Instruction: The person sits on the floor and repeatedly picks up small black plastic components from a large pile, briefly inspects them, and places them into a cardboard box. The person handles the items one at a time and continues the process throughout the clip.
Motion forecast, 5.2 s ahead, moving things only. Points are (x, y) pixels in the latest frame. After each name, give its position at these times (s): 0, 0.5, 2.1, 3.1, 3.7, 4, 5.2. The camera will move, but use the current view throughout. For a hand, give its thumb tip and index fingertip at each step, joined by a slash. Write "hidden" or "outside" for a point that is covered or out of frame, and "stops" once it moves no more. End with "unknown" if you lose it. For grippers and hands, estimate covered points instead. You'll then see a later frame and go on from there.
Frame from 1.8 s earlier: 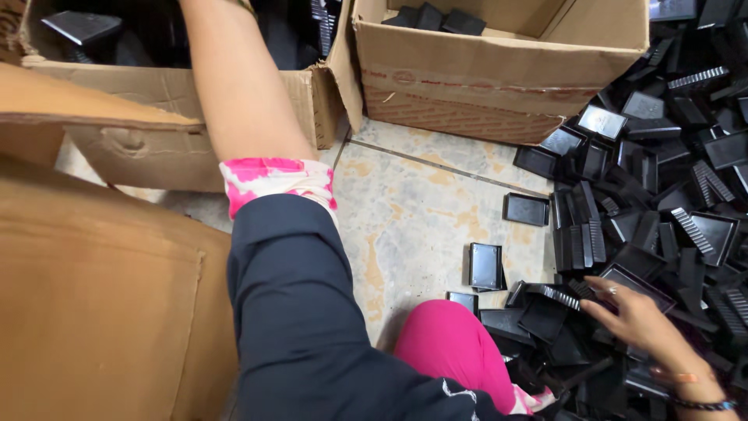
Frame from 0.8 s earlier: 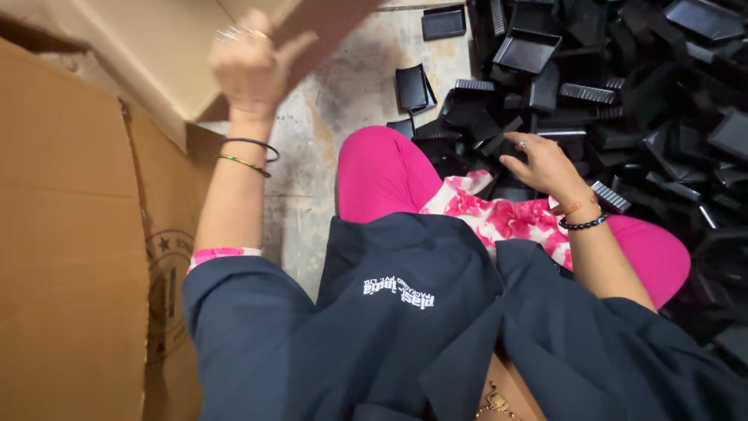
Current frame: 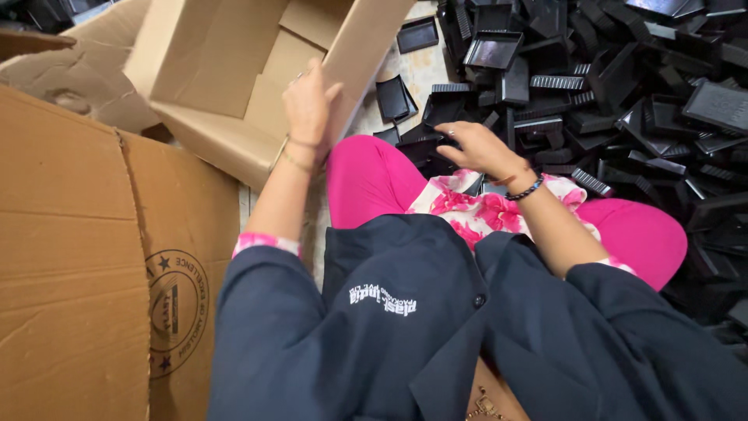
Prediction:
open light-brown cardboard box: (263, 76) (335, 63) (306, 89) stops
black ribbed plastic lid: hidden hidden (561, 134) (497, 181) (486, 185) (487, 186) hidden
left hand: (342, 85)/(317, 66) (403, 72)/(385, 49) (462, 100)/(431, 101) (465, 142)/(498, 144) (474, 151)/(492, 150) (472, 151)/(493, 154) (400, 71)/(379, 65)
right hand: (443, 153)/(440, 130) (475, 179)/(475, 158) (550, 150)/(568, 137) (485, 200)/(519, 161) (486, 190)/(496, 167) (488, 192)/(496, 168) (530, 177)/(540, 167)

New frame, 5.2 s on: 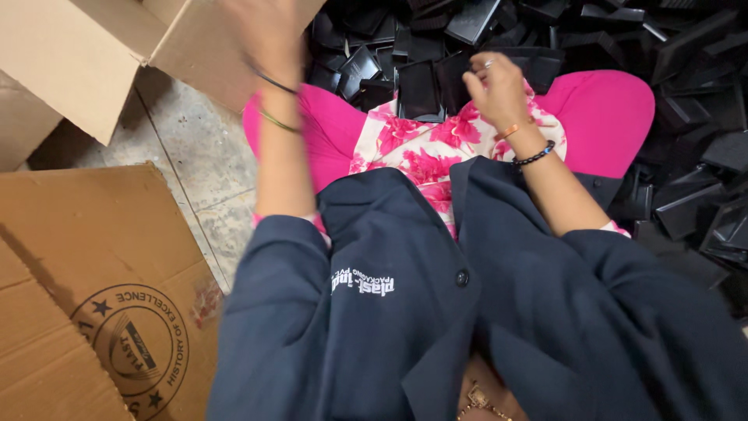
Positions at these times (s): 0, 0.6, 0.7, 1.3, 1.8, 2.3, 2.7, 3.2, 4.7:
black plastic tray: (417, 89) (408, 78) (399, 78) (413, 74) (408, 82) (385, 73) (347, 16) hidden hidden
black ribbed plastic lid: (456, 80) (449, 77) (456, 79) (436, 76) (415, 78) (391, 70) (351, 10) hidden hidden
black ribbed plastic lid: hidden hidden hidden hidden hidden hidden (474, 9) (475, 10) (397, 79)
black plastic tray: hidden hidden hidden hidden hidden hidden hidden (446, 68) (388, 84)
left hand: outside (415, 65)/(398, 61) (400, 61)/(401, 47) (379, 40)/(410, 28) (386, 40)/(409, 28) (341, 37)/(375, 46) (334, 2)/(318, 8) (469, 66)/(430, 71) (366, 40)/(402, 54)
right hand: (464, 73)/(472, 58) (443, 86)/(458, 63) (464, 81)/(475, 51) (439, 56)/(447, 31) (416, 88)/(420, 54) (404, 105)/(415, 73) (425, 83)/(430, 65) outside (403, 124)/(418, 75)

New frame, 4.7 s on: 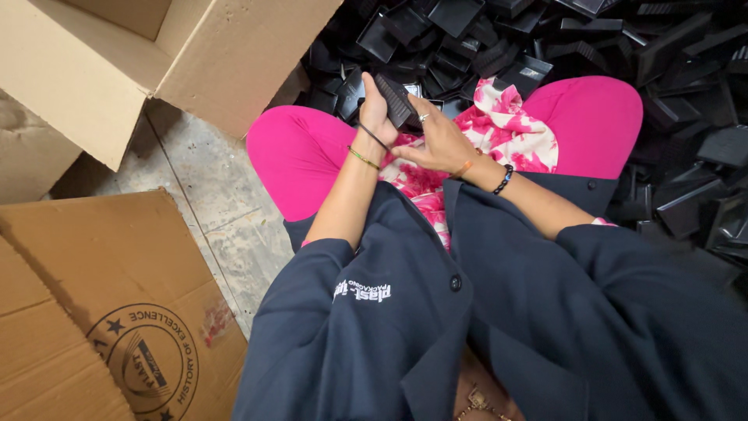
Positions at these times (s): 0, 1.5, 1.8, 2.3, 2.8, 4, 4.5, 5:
black ribbed plastic lid: hidden (468, 23) (496, 57) (470, 54) (413, 97) (415, 91) hidden hidden
left hand: (364, 66)/(398, 76) (395, 84)/(389, 69) (417, 82)/(411, 55) (388, 52)/(391, 70) (369, 55)/(396, 50) (388, 67)/(396, 79) outside (380, 102)/(362, 61)
right hand: (403, 140)/(414, 94) (454, 17)/(467, 1) (480, 59)/(500, 28) (468, 54)/(475, 29) (409, 123)/(421, 79) (414, 114)/(427, 96) (397, 33)/outside (422, 3)/outside

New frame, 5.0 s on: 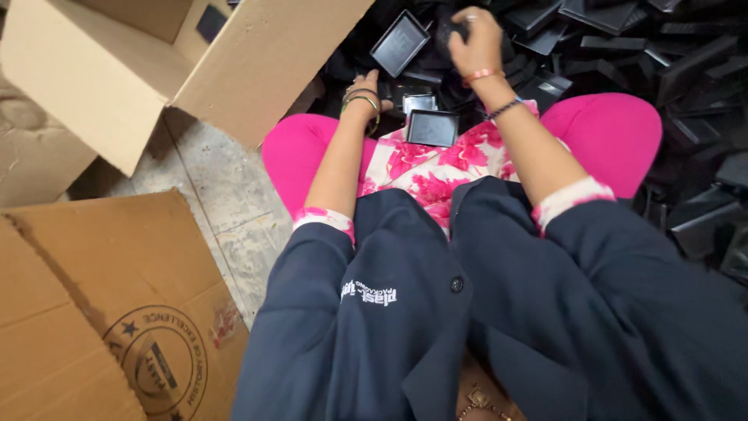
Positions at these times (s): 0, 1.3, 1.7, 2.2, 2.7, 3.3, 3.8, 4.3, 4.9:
black ribbed plastic lid: (453, 33) (406, 97) (428, 108) hidden hidden hidden hidden hidden hidden
black plastic tray: (376, 96) (399, 103) (427, 116) hidden hidden hidden hidden hidden hidden
black ribbed plastic lid: hidden hidden hidden (474, 42) (470, 53) (466, 67) (459, 65) (499, 59) (423, 92)
left hand: (395, 108)/(378, 66) (374, 55)/(409, 57) (418, 91)/(408, 94) (326, 11)/(284, 9) (392, 106)/(377, 90) (369, 52)/(342, 44) (414, 94)/(414, 82) (423, 100)/(406, 93) (379, 61)/(404, 47)
right hand: (443, 13)/outside (412, 121)/(416, 89) (435, 114)/(437, 98) (455, 37)/(474, 16) unknown

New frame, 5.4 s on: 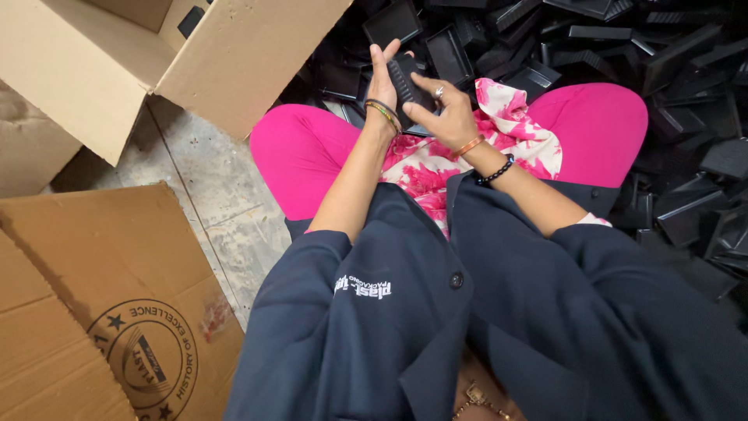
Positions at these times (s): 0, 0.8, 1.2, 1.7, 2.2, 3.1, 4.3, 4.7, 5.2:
black ribbed plastic lid: hidden (437, 54) (450, 42) (459, 55) (457, 52) (414, 89) (419, 91) (414, 103) (412, 104)
black plastic tray: hidden (338, 83) (340, 73) (347, 66) (366, 64) (404, 93) (416, 97) (414, 107) (410, 107)
left hand: (370, 46)/(400, 41) outside (346, 82)/(350, 50) (366, 72)/(335, 48) (378, 69)/(359, 49) (385, 64)/(404, 56) (388, 65)/(399, 72) (407, 76)/(395, 77) (399, 71)/(376, 73)
right hand: (408, 110)/(414, 75) (407, 62)/(425, 18) (436, 53)/(449, 17) (432, 58)/(470, 30) (437, 69)/(465, 32) (410, 108)/(417, 76) (428, 109)/(436, 88) (439, 88)/(433, 88) (420, 116)/(421, 98)

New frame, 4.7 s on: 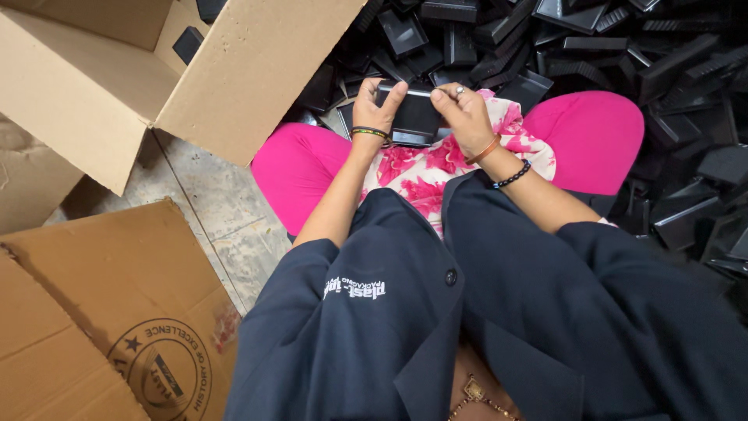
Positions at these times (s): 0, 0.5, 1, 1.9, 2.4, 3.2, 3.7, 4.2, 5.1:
black ribbed plastic lid: hidden hidden (391, 31) (441, 58) (414, 68) (407, 82) (402, 87) outside (180, 28)
black plastic tray: hidden hidden hidden (356, 76) (384, 65) (398, 86) (401, 94) outside (180, 34)
left hand: (403, 84)/(392, 85) (395, 81)/(372, 83) (344, 70)/(335, 65) (368, 86)/(357, 67) (384, 33)/(381, 20) (381, 45)/(406, 39) (390, 53)/(387, 65) (236, 8)/outside (396, 27)/(396, 27)
right hand: (436, 95)/(429, 95) (417, 124)/(418, 105) (379, 44)/(385, 7) (428, 86)/(444, 46) (412, 94)/(426, 55) (406, 106)/(412, 72) (413, 102)/(417, 96) outside outside

